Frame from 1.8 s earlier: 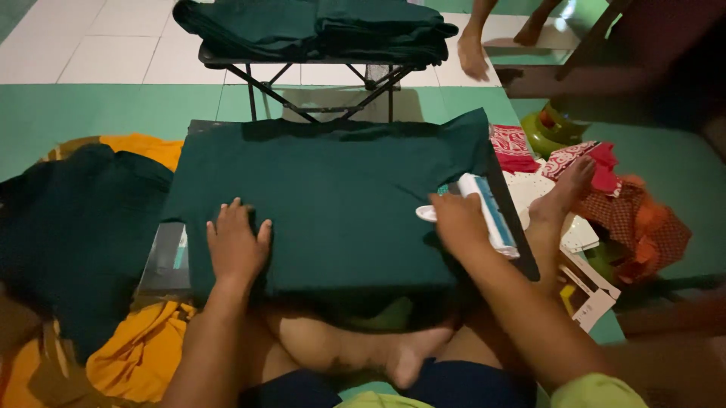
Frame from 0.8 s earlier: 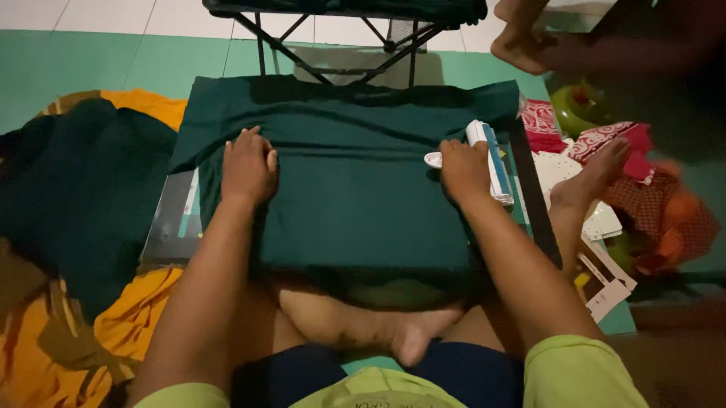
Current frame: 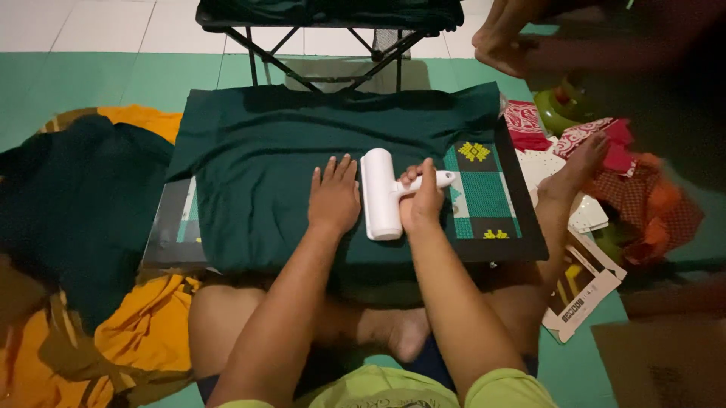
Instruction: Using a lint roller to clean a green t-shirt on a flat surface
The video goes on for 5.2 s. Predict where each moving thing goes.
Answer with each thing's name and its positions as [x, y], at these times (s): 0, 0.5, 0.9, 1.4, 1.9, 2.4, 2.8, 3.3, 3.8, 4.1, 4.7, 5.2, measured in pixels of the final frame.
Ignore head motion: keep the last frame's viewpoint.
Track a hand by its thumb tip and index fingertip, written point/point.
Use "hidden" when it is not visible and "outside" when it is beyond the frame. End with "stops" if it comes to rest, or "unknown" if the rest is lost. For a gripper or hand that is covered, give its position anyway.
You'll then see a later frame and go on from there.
white lint roller: [386, 193] [440, 195] [427, 195] [394, 204] [426, 196] [425, 198] [423, 196] [442, 200] [388, 206] [461, 202] [428, 208] [536, 203]
dark green t-shirt: [323, 181] [327, 184] [321, 184] [324, 186] [324, 189] [327, 192] [330, 192] [337, 187] [335, 190] [342, 191] [342, 189] [347, 195]
left hand: [355, 185]/[354, 164] [361, 187]/[354, 166] [358, 189]/[352, 168] [361, 193]/[359, 173] [360, 194]/[360, 173] [361, 195]/[359, 173] [360, 192]/[361, 172] [358, 200]/[350, 177] [354, 198]/[346, 174] [354, 198]/[346, 174] [351, 197]/[347, 174] [332, 201]/[330, 185]
right hand: [429, 157]/[419, 171] [477, 167]/[462, 178] [453, 172]/[447, 180] [412, 180]/[410, 190] [454, 174]/[446, 180] [449, 177]/[450, 184] [454, 176]/[449, 183] [461, 178]/[460, 188] [409, 184]/[406, 196] [490, 184]/[493, 191] [453, 188]/[455, 196] [484, 198]/[481, 199]

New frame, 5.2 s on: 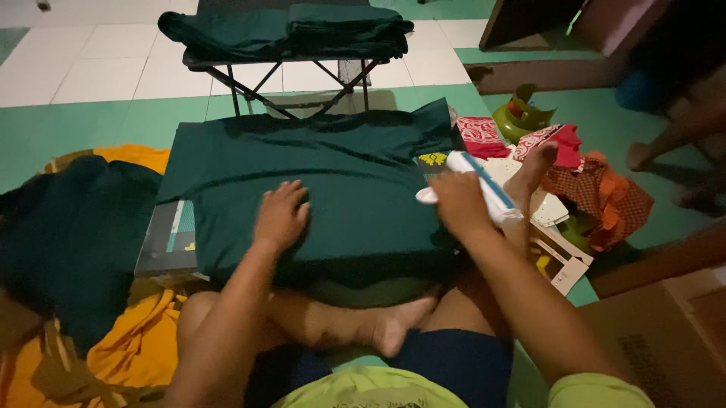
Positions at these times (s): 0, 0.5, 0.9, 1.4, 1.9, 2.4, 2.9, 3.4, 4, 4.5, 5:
white lint roller: [482, 188] [459, 175] [454, 160] [369, 178] [407, 194] [356, 195] [424, 198] [360, 201] [395, 190] [399, 202] [352, 204]
left hand: [307, 203]/[305, 192] [220, 197]/[213, 199] [219, 173]/[213, 177] [317, 188]/[315, 173] stops
right hand: [439, 189]/[437, 191] [423, 171]/[421, 175] [418, 158]/[418, 161] [394, 138]/[382, 156] [437, 162]/[430, 173] [393, 156]/[382, 172] [459, 165]/[451, 180] [392, 163]/[384, 178] [435, 155]/[422, 171] [424, 165]/[419, 177] [382, 165]/[372, 182]

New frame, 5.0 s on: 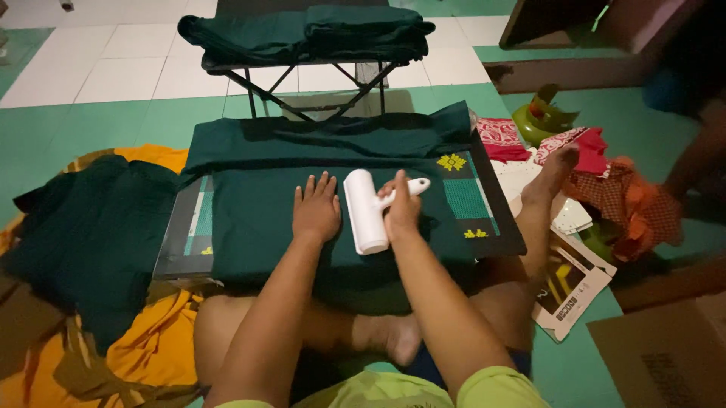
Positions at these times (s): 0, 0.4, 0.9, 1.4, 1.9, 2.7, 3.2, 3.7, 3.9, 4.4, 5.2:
white lint roller: [370, 210] [452, 206] [373, 212] [474, 199] [489, 194] [471, 164] [357, 200] [442, 206] [444, 205] [394, 211] [382, 211]
left hand: [335, 197]/[333, 180] [336, 197]/[333, 180] [334, 197]/[333, 180] [336, 199]/[335, 182] [259, 217]/[235, 197] [228, 190]/[208, 182] [334, 192]/[335, 175] [337, 192]/[330, 175] [335, 192]/[330, 176] stops
right hand: [402, 170]/[391, 187] [483, 169]/[476, 182] [407, 173]/[398, 190] [471, 164]/[478, 174] [449, 207]/[454, 200] [438, 167]/[440, 167] [381, 160]/[376, 177] [472, 174]/[473, 178] [473, 171]/[474, 177] [422, 175]/[421, 180] [409, 174]/[406, 180]

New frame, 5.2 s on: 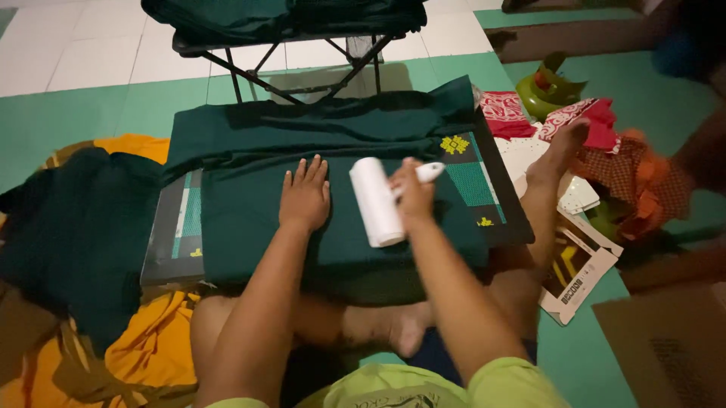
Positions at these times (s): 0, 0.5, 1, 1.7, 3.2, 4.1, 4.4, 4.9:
white lint roller: [381, 201] [396, 192] [425, 199] [378, 204] [367, 207] [373, 195] [399, 202] [394, 196]
right hand: [409, 160]/[405, 166] [434, 155]/[428, 167] [456, 164]/[455, 167] [408, 166]/[408, 172] [398, 164]/[394, 180] [407, 154]/[400, 170] [429, 163]/[423, 178] [433, 158]/[418, 172]

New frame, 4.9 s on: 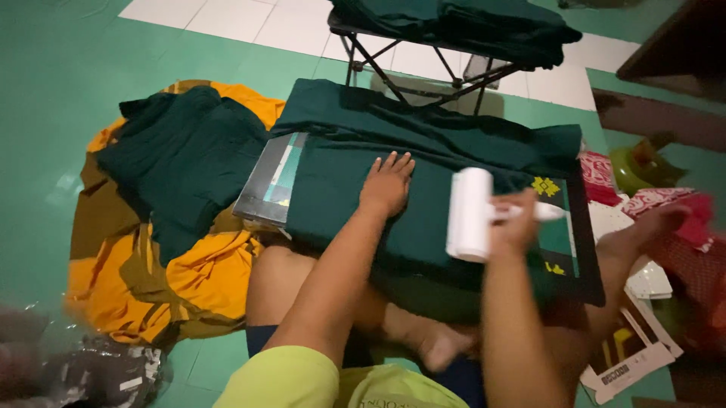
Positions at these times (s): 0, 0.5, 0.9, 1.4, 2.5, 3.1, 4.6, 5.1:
white lint roller: [475, 214] [519, 237] [462, 208] [527, 238] [516, 225] [541, 245] [556, 218] [473, 232]
left hand: [407, 179]/[412, 164] [408, 179]/[414, 164] [408, 180]/[414, 164] [409, 180]/[415, 164] [409, 181]/[415, 165] [410, 181]/[415, 166] [380, 167]/[368, 147] [429, 212]/[425, 188]
right hand: [529, 190]/[509, 199] [573, 211]/[561, 228] [515, 181]/[501, 198] [582, 215]/[569, 233] [573, 207]/[568, 209] [591, 218]/[581, 232] [546, 181]/[550, 186] [510, 206]/[510, 212]

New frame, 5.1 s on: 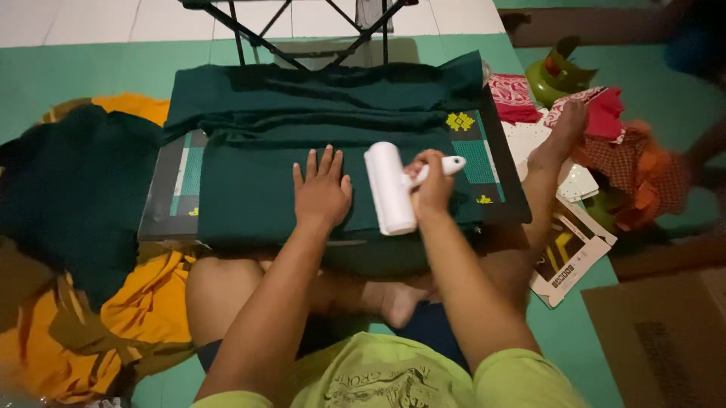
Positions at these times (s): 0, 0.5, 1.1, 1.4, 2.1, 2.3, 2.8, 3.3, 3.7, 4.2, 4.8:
white lint roller: [395, 187] [444, 180] [447, 190] [457, 186] [471, 190] [456, 178] [424, 185] [389, 182] [426, 188] [386, 182] [467, 183]
left hand: [346, 179]/[338, 155] [348, 180]/[338, 155] [342, 180]/[337, 157] [342, 180]/[337, 157] [342, 180]/[337, 157] [341, 180]/[336, 156] [339, 180]/[334, 157] [335, 179]/[334, 158] stops
right hand: [422, 151]/[423, 157] [477, 147]/[481, 151] [476, 157]/[479, 162] [485, 151]/[483, 158] [509, 154]/[505, 165] [512, 144]/[496, 161] [460, 148]/[455, 163] [437, 141]/[422, 161] [459, 150]/[454, 167] [436, 140]/[421, 155] [518, 145]/[502, 162]

